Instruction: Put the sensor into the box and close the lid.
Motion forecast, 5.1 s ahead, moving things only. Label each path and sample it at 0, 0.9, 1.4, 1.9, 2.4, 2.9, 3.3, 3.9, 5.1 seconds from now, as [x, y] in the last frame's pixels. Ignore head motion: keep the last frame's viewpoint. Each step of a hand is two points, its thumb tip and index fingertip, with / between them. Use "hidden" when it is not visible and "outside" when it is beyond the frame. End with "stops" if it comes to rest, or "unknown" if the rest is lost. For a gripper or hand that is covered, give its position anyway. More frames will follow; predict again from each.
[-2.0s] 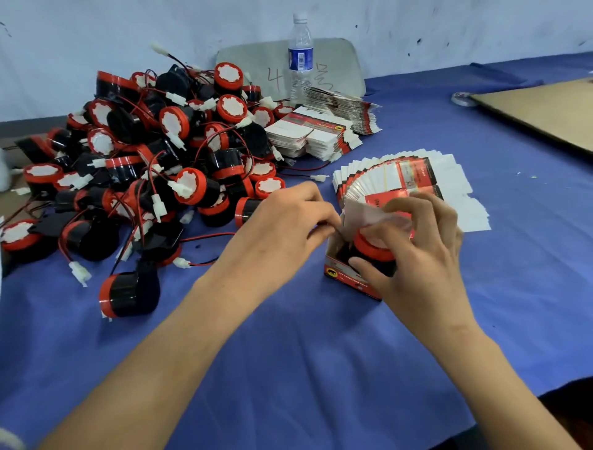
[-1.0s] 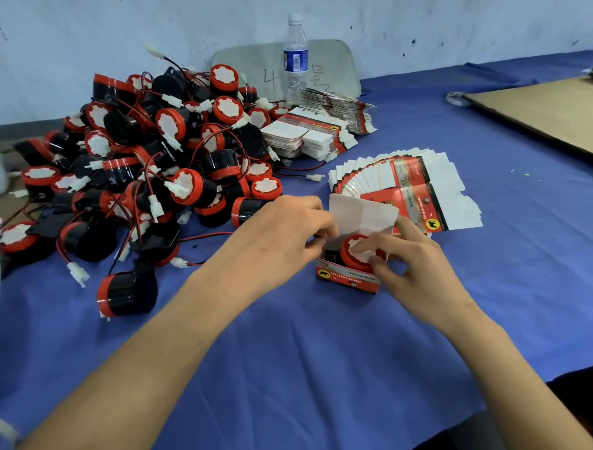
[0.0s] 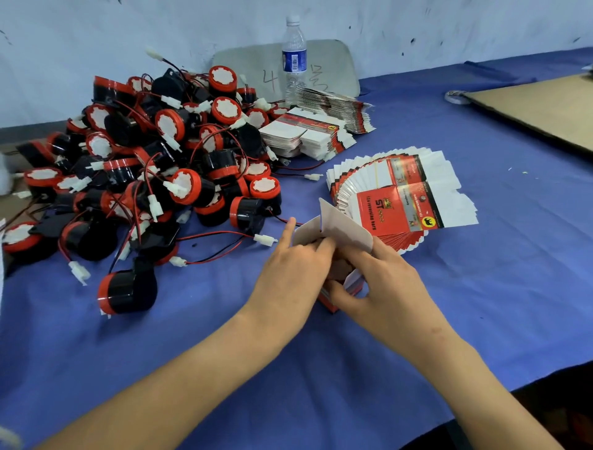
red and white packaging box: [334, 267] [329, 275] [326, 278] [326, 276] [326, 275] [322, 278] stops
left hand: [309, 276]/[328, 248] [300, 251]/[302, 263] [302, 269]/[295, 257] [290, 266]/[294, 262] [309, 270]/[315, 269] [299, 252]/[273, 216] [295, 271]/[291, 266] [304, 269]/[309, 248] [310, 273]/[293, 276]
right hand: [329, 280]/[327, 264] [319, 286]/[311, 263] [317, 283]/[308, 261] [319, 285]/[314, 267] [315, 283]/[315, 261] [319, 290]/[309, 249] [315, 290]/[307, 218] [315, 297]/[305, 215] [309, 290]/[350, 199]

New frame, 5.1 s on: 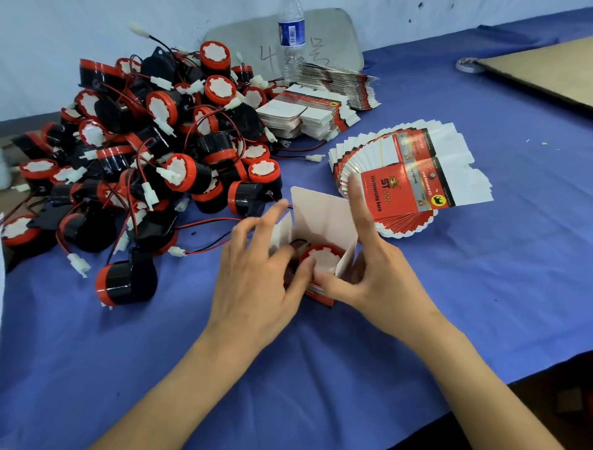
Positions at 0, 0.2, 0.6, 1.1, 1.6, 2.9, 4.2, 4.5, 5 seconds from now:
red and white packaging box: [320, 262] [318, 261] [328, 263] [318, 265] [319, 265] [328, 239] [316, 244] stops
left hand: [311, 259]/[295, 262] [315, 259]/[304, 257] [320, 259]/[308, 228] [300, 255]/[305, 234] [296, 242]/[296, 225] [332, 231]/[336, 213] [302, 241]/[315, 217] [301, 244]/[312, 213] [304, 240]/[308, 199]
right hand: [311, 276]/[352, 177] [334, 249]/[386, 177] [317, 255]/[323, 204] [323, 255]/[316, 233] [319, 256]/[314, 235] [312, 214]/[307, 201] [314, 258]/[303, 232] [315, 260]/[300, 230] [331, 255]/[305, 226]

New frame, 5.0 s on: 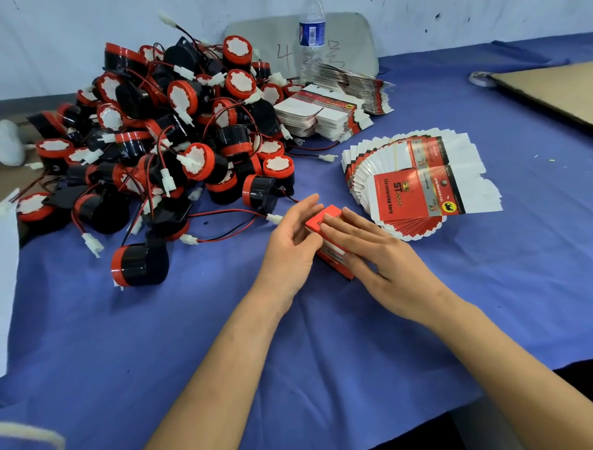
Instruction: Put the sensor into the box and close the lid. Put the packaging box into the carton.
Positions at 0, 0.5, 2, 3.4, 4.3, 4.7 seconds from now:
red and white packaging box: [331, 240] [334, 241] [522, 292] hidden hidden hidden
red and white packaging box: [427, 193] [427, 193] [427, 193] [438, 185] [325, 193] [321, 195]
left hand: [315, 236]/[322, 196] [316, 234]/[330, 205] [285, 216]/[279, 183] [307, 219]/[304, 187] [303, 190]/[275, 143] [303, 199]/[304, 181]
right hand: [342, 252]/[319, 222] [336, 276]/[323, 221] [558, 281]/[550, 242] [474, 194]/[461, 178] [355, 202]/[361, 175] [343, 209]/[356, 173]

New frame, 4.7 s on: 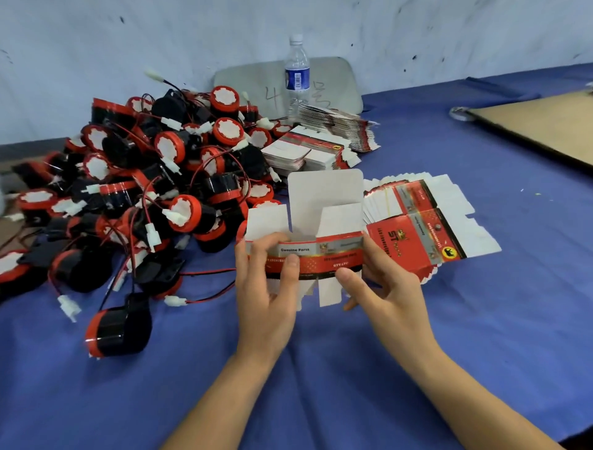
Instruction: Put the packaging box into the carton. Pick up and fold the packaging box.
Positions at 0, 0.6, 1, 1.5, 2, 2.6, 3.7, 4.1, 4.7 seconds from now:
red and white packaging box: [310, 253] [326, 271] [352, 250] [357, 267] [331, 255] [332, 244] [338, 258] [332, 255] [321, 269]
left hand: [293, 255]/[293, 237] [347, 270]/[275, 213] [346, 274]/[281, 209] [363, 294]/[383, 275] [345, 267]/[285, 214] [292, 246]/[300, 239] [338, 270]/[299, 217] [332, 267]/[284, 210] [279, 244]/[312, 247]
right hand: [335, 267]/[346, 227] [337, 282]/[311, 265] [351, 259]/[356, 226] [372, 250]/[399, 208] [327, 278]/[345, 224] [364, 254]/[341, 249] [347, 267]/[337, 242] [360, 260]/[343, 235] [331, 325]/[326, 212]

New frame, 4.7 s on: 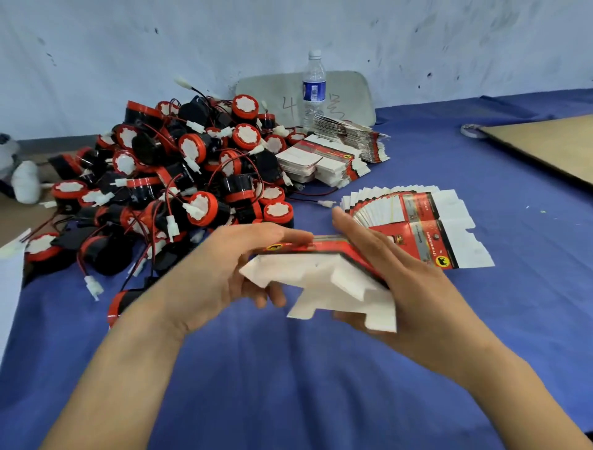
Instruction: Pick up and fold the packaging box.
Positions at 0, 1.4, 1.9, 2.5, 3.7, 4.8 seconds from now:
red and white packaging box: [324, 264] [350, 305] [348, 303] [341, 307] [341, 258] [306, 260]
left hand: [287, 236]/[316, 242] [341, 272]/[343, 261] [345, 264]/[331, 263] [329, 258]/[301, 273] [360, 274]/[327, 218] [329, 282]/[286, 249]
right hand: [330, 314]/[331, 210] [375, 270]/[376, 224] [369, 266]/[371, 245] [362, 268]/[346, 262] [393, 261]/[377, 247] [301, 258]/[293, 218]

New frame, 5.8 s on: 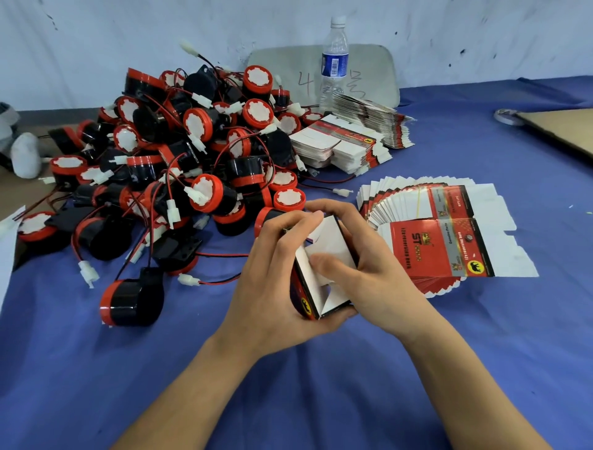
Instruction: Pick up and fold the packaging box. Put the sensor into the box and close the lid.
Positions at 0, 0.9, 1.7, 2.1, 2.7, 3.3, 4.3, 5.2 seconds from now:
red and white packaging box: [323, 269] [307, 246] [307, 293] [300, 305] [312, 322] [315, 306] [307, 316] [300, 322]
red and black round sensor: [267, 221] [267, 221] [267, 221] [267, 221] [267, 221] [265, 197] [304, 308] hidden
left hand: [354, 296]/[320, 211] [349, 288]/[261, 178] [294, 350]/[290, 301] [297, 380]/[248, 338] [353, 317]/[345, 286] [283, 218]/[258, 161] [310, 321]/[311, 300] unknown
right hand: [315, 259]/[302, 211] [311, 250]/[333, 187] [311, 313]/[311, 259] [317, 329]/[304, 285] [361, 284]/[366, 226] [382, 270]/[367, 250] [340, 284]/[330, 251] [338, 289]/[327, 253]

